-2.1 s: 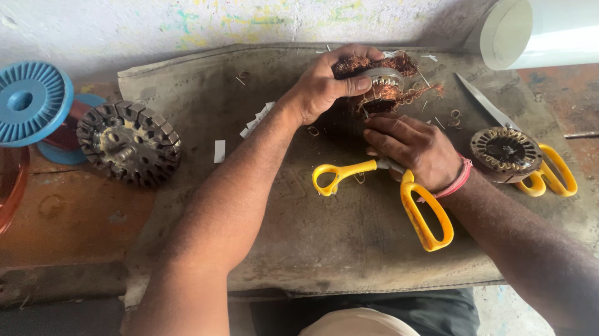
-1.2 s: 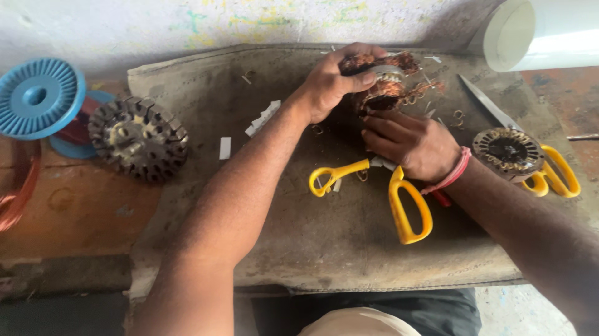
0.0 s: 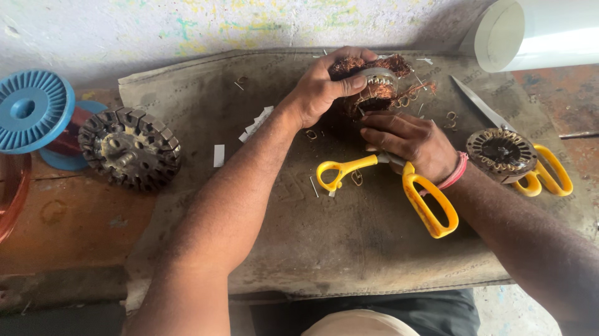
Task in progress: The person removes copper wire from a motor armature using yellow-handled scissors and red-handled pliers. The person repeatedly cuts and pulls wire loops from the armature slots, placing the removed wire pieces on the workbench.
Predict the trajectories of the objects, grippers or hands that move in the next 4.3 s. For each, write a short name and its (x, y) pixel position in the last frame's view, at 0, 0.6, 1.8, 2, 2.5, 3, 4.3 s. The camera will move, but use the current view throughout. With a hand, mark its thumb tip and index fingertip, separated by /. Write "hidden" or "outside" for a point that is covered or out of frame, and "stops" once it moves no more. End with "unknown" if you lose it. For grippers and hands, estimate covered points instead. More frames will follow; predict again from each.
motor armature with tangled copper windings: (372, 86) (369, 86) (362, 73) (362, 66) (369, 79) (373, 83) (374, 82)
yellow-handled scissors: (394, 162) (381, 166) (359, 139) (354, 135) (432, 142) (399, 164) (408, 161)
left hand: (365, 84)/(373, 60) (366, 84)/(371, 61) (358, 56)/(362, 54) (357, 55)/(362, 54) (360, 55)/(363, 53) (368, 69)/(372, 57) (369, 72)/(372, 58)
right hand: (373, 158)/(364, 132) (368, 161)/(360, 136) (369, 131)/(359, 132) (365, 128)/(366, 128) (395, 131)/(390, 109) (383, 143)/(379, 129) (378, 136)/(381, 123)

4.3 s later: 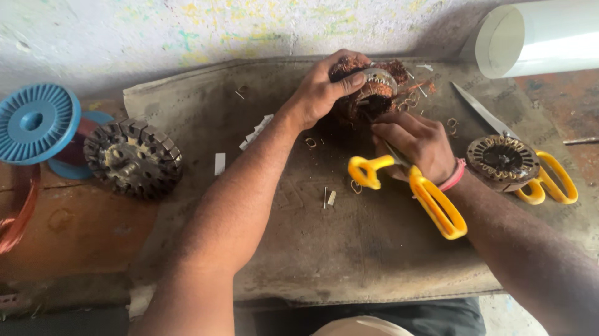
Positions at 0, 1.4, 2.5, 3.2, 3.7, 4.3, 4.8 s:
yellow-handled scissors: (403, 165) (421, 162) (393, 173) (393, 167) (394, 165) (394, 165) (390, 168)
left hand: (364, 79)/(368, 65) (352, 95)/(363, 69) (360, 78)/(360, 62) (368, 87)/(351, 84) (369, 87)/(349, 84) (366, 86)/(360, 81) (360, 74)/(355, 80)
right hand: (374, 142)/(376, 128) (386, 146)/(391, 127) (374, 150)/(371, 136) (373, 145)/(372, 134) (374, 143)/(374, 132) (374, 142)/(375, 132) (375, 144)/(368, 133)

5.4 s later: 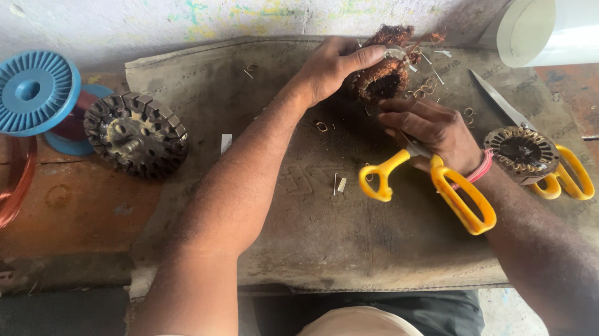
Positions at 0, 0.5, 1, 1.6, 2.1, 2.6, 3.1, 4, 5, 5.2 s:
yellow-handled scissors: (420, 153) (412, 155) (418, 155) (419, 155) (419, 154) (413, 155) (393, 155) (411, 156) stops

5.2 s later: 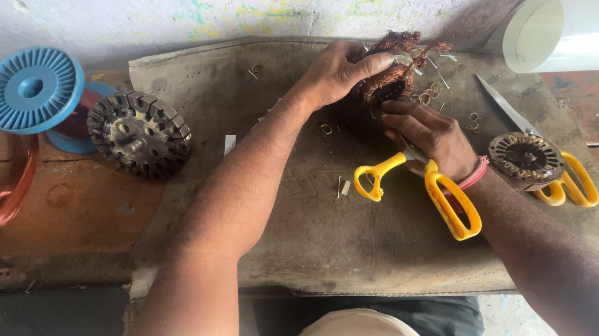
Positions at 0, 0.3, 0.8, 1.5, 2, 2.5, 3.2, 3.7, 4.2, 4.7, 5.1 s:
motor armature with tangled copper windings: (388, 71) (387, 72) (388, 70) (387, 70) (390, 69) (387, 63) (399, 79) (395, 87) (373, 76) (365, 78) (366, 75)
yellow-handled scissors: (416, 157) (409, 154) (427, 152) (424, 152) (428, 150) (449, 153) (461, 114) (447, 110) (469, 78) (465, 86) (445, 95)
left hand: (383, 67)/(365, 80) (382, 68)/(363, 80) (383, 63)/(364, 78) (381, 65)/(364, 80) (385, 65)/(363, 80) (384, 56)/(368, 54) (393, 54)/(384, 59) (381, 84)/(399, 55) (375, 74)/(351, 53) (373, 43)/(372, 46) (367, 49)/(366, 42)
right hand: (390, 135)/(386, 118) (385, 130)/(384, 120) (389, 132)/(388, 117) (392, 134)/(387, 115) (394, 131)/(389, 115) (401, 122)/(398, 112) (428, 95)/(423, 90) (429, 95)/(430, 82) (460, 75)/(468, 93) (450, 90)/(502, 37) (412, 110)/(420, 76)

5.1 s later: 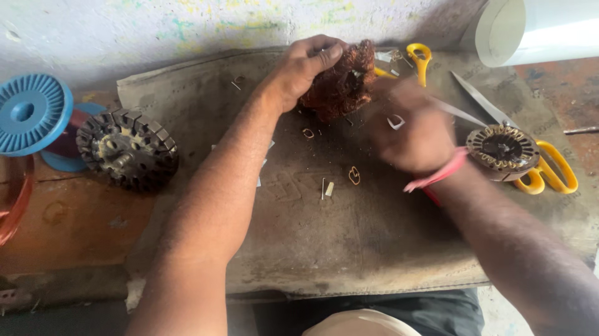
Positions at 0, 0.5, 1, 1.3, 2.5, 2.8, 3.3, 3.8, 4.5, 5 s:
motor armature with tangled copper windings: (341, 80) (339, 81) (341, 82) (345, 84) (348, 86) (349, 84) (354, 79) (346, 80) stops
yellow-handled scissors: (419, 93) (419, 93) (419, 93) (419, 93) (419, 93) (419, 93) (420, 92) (432, 58) (450, 90) (381, 136)
left hand: (337, 56)/(339, 50) (339, 52)/(345, 48) (342, 58)/(345, 50) (348, 60)/(350, 51) (353, 58)/(349, 55) (353, 58)/(350, 54) (349, 86)/(336, 46) (352, 81)/(343, 44) (349, 80)/(348, 57) (346, 75)/(344, 54)
right hand: (379, 109)/(380, 77) (342, 140)/(334, 106) (347, 146)/(352, 140) (352, 125)/(344, 95) (358, 88)/(371, 77) (363, 87)/(370, 82) (395, 74)/(411, 77) (426, 68)/(450, 45) (397, 76)/(406, 83) (351, 126)/(351, 115)

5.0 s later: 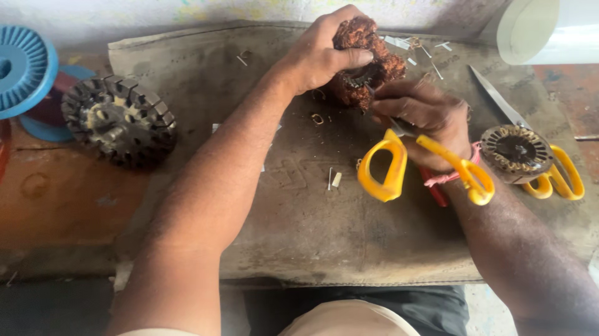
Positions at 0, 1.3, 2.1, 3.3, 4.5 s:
yellow-handled scissors: (404, 131) (372, 150) (388, 145) (402, 126) (387, 150)
left hand: (372, 59)/(369, 34) (357, 44)/(356, 15) (365, 57)/(365, 27) (375, 66)/(375, 37) (361, 77)/(376, 41)
right hand: (375, 118)/(377, 106) (370, 131)/(351, 113) (374, 130)/(367, 109) (375, 113)/(374, 101) (374, 138)/(367, 120)

